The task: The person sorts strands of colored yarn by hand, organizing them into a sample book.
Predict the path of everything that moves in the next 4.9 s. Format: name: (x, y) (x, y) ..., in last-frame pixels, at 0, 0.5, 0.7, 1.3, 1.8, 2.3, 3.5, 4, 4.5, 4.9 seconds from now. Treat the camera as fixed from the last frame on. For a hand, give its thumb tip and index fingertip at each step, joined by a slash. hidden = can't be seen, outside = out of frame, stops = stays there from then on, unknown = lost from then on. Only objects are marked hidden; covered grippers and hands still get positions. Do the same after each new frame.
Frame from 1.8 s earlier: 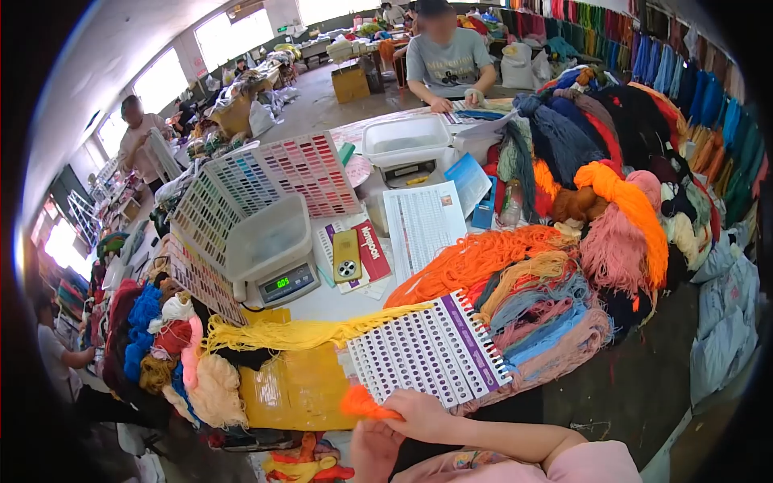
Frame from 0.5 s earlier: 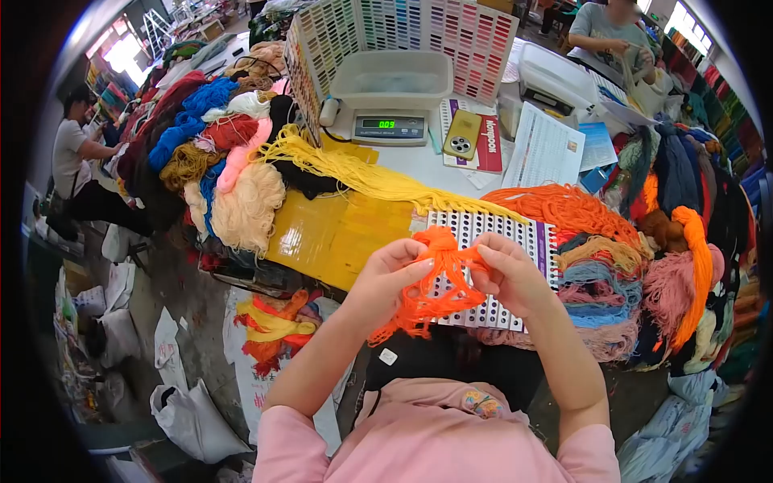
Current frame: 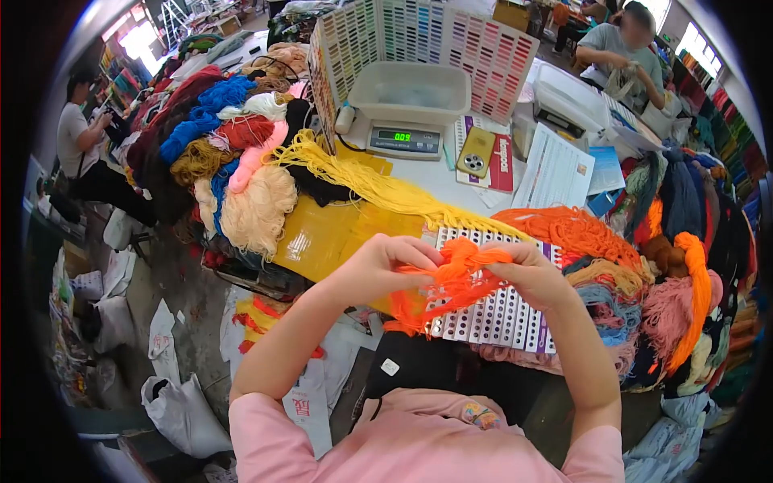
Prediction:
neon orange yarn bundle: (449, 278) (440, 258) (450, 261) (447, 233) (440, 239) (447, 233) (422, 182) (412, 184) (385, 197) (320, 131)
left hand: (430, 279)/(438, 269) (439, 223)/(445, 206) (446, 236)/(453, 222) (435, 206)/(446, 204) (430, 192)/(433, 193) (384, 176)/(391, 175) (338, 194)/(359, 195) (290, 226)/(301, 221) (401, 211)/(417, 201) (264, 34)/(287, 38)
right hand: (490, 266)/(475, 261) (475, 246)/(456, 236) (480, 245)/(461, 240) (477, 239)/(463, 250) (470, 224)/(489, 197) (486, 248)/(482, 259) (525, 196)/(521, 211) (557, 176)/(550, 177) (394, 199)/(385, 197) (354, 191)/(360, 204)

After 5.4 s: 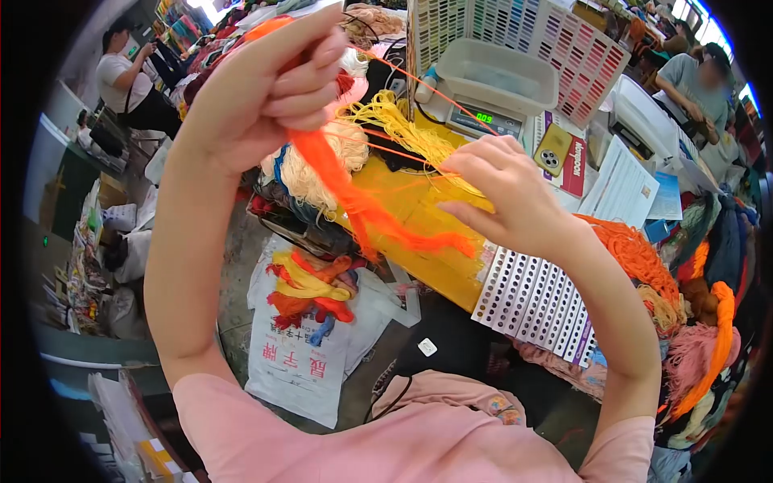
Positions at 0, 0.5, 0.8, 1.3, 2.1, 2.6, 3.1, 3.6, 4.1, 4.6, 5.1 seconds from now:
neon orange yarn bundle: (324, 159) (232, 183) (209, 218) (468, 222) (521, 285) (517, 277) (513, 270) (443, 281) (393, 272) (478, 217) (486, 216)
neon orange yarn strand: (405, 153) (383, 146) hidden hidden (577, 243) (576, 240) (571, 238) (591, 284) (669, 247) (577, 229) (578, 229)
left hand: (328, 11)/(311, 55) (170, 92)/(160, 115) (141, 161)/(138, 171) (483, 189)/(513, 197) (532, 259)/(550, 264) (537, 268)/(549, 267) (537, 269)/(546, 272) (396, 240)/(399, 243) (396, 235)/(402, 235) (507, 228)/(504, 232) (503, 214)/(507, 215)
right hand: (454, 204)/(457, 180) (571, 215)/(565, 215) (662, 206)/(658, 211) (544, 212)/(541, 224) (543, 286)/(536, 288) (548, 287)/(543, 285) (546, 292)/(541, 289) (654, 273)/(651, 275) (658, 237)/(655, 234) (525, 230)/(532, 220) (515, 234)/(523, 221)

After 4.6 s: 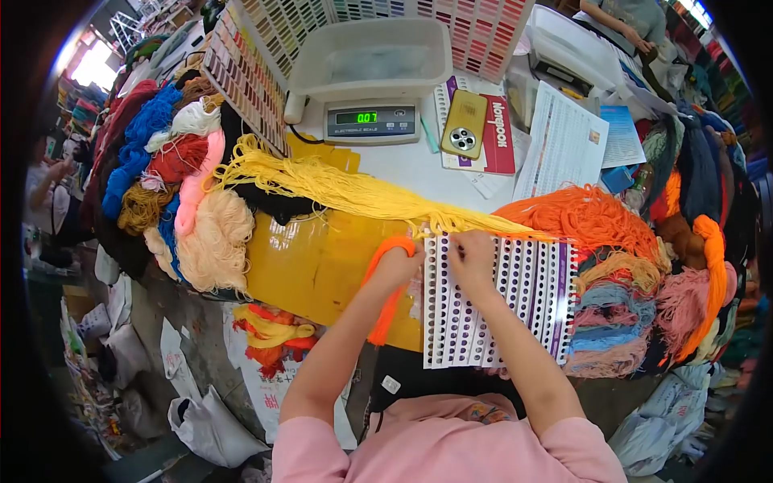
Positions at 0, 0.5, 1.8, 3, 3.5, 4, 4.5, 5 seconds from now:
neon orange yarn bundle: (389, 251) (395, 251) (378, 268) (377, 287) (268, 289) (381, 338) (419, 358) (419, 356)
neon orange yarn strand: (513, 234) (511, 239) (500, 243) (481, 243) (336, 239) (308, 243) stops
left hand: (426, 253)/(425, 257) (415, 241)/(422, 240) (424, 245)/(428, 247) (392, 261)/(402, 253) (236, 230)/(236, 236) (387, 314)/(414, 309) (404, 327)/(451, 323) (435, 337)/(456, 324)
right hand: (449, 250)/(454, 237) (436, 264)/(441, 244) (438, 261)/(445, 243) (450, 256)/(449, 245) (433, 263)/(441, 239) (445, 304)/(444, 304) (444, 350)/(435, 348) (448, 352)/(438, 347)

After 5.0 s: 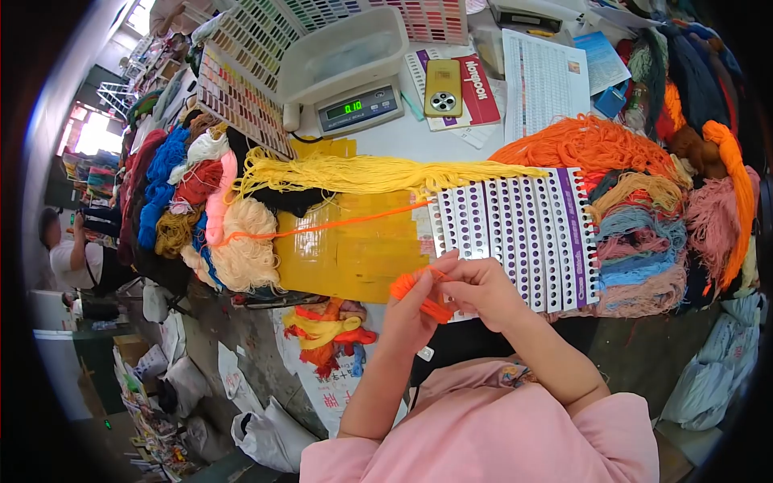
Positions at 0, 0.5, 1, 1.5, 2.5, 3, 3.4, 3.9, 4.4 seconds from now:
neon orange yarn bundle: (417, 295) (409, 296) (409, 295) (416, 286) (393, 260) (403, 249) (393, 216) (408, 214) (409, 239)
neon orange yarn strand: hidden hidden hidden hidden (530, 288) hidden (692, 92) (613, 123) (507, 168)
left hand: (427, 273)/(450, 260) (414, 274)/(438, 259) (414, 271)/(442, 262) (438, 273)/(448, 284) (395, 212)/(403, 215) (413, 201)/(420, 209) (428, 194)/(427, 206) (436, 199)/(439, 203) (419, 188)/(426, 188)
right hand: (444, 287)/(435, 284) (437, 285)/(436, 287) (441, 277)/(435, 276) (460, 277)/(457, 273) (493, 179)/(493, 181) unknown

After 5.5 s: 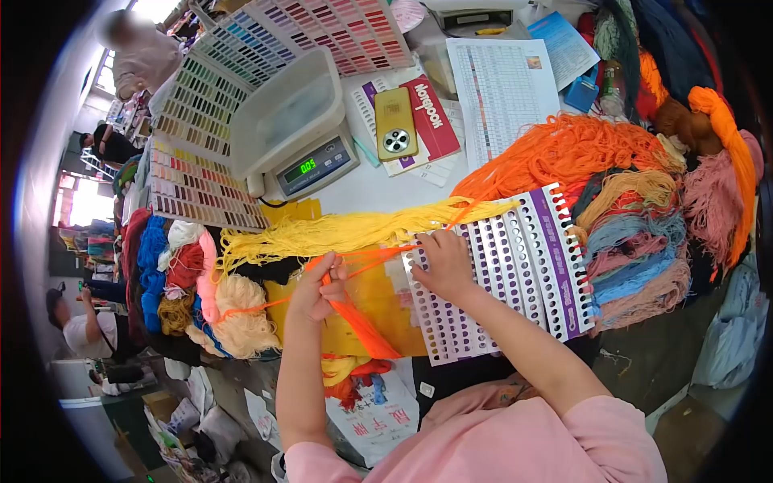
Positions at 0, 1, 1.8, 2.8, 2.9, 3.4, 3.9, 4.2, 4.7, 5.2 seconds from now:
neon orange yarn bundle: (350, 314) (235, 351) (420, 366) (400, 372) (398, 372) (316, 393) (382, 271) (389, 286) (391, 308) (274, 328)
white and purple punched sample cards: (501, 278) (501, 279) (490, 307) (490, 307) (490, 307) (490, 307) (497, 282) stops
neon orange yarn strand: (393, 252) (314, 264) (302, 267) stops
neon orange yarn strand: hidden hidden hidden hidden (430, 390) (641, 232) (513, 226) (501, 228) (488, 227) (323, 264)
left hand: (326, 255)/(334, 263) (196, 321)/(202, 316) (393, 341)/(446, 327) (399, 351)/(431, 339) (382, 343)/(409, 340) (262, 371)/(260, 367) (425, 248)/(426, 253) (422, 249)/(426, 249) (390, 252)/(401, 246) (222, 283)/(224, 288)
right hand: (420, 264)/(423, 240) (419, 267)/(422, 242) (434, 360)/(428, 359) (441, 365)/(439, 369) (466, 354)/(465, 358) (737, 151)/(734, 147) (441, 250)/(446, 245) (433, 269)/(430, 242) (438, 253)/(433, 243) (430, 263)/(434, 235)

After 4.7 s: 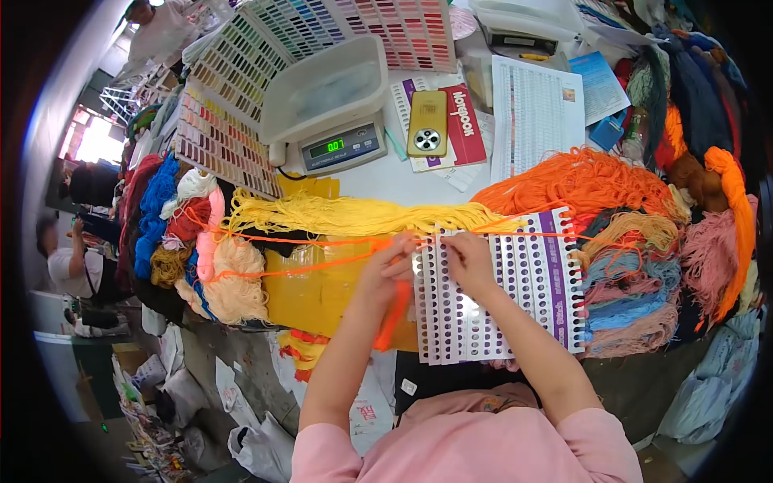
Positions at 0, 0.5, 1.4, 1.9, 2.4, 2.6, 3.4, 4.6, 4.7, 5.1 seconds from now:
neon orange yarn bundle: (397, 296) (270, 296) (382, 358) (373, 357) (373, 353) (375, 352) (307, 364) (379, 278) (369, 300) (373, 289)
white and purple punched sample cards: (500, 290) (502, 290) (488, 310) (488, 310) (488, 310) (488, 310) (488, 310) (501, 290) stops
neon orange yarn strand: (507, 234) (332, 243) (306, 258) stops
neon orange yarn strand: hidden hidden hidden hidden hidden (408, 340) (571, 275) (532, 234) (526, 233) (452, 241)
left hand: (406, 241)/(418, 238) (228, 242)/(229, 247) (374, 331)/(405, 321) (374, 332)/(395, 326) (388, 338)/(403, 327) (392, 338)/(405, 334) (235, 356)/(237, 360) (442, 243)/(448, 240) (425, 242)/(434, 235) (388, 236)/(387, 244)
right hand: (450, 252)/(447, 242) (440, 261)/(449, 234) (410, 342)/(403, 347) (404, 355)/(401, 353) (412, 348)/(407, 346) (409, 349)/(405, 346) (728, 222)/(727, 223) (460, 257)/(463, 241) (463, 253)/(464, 241) (456, 256)/(464, 234)

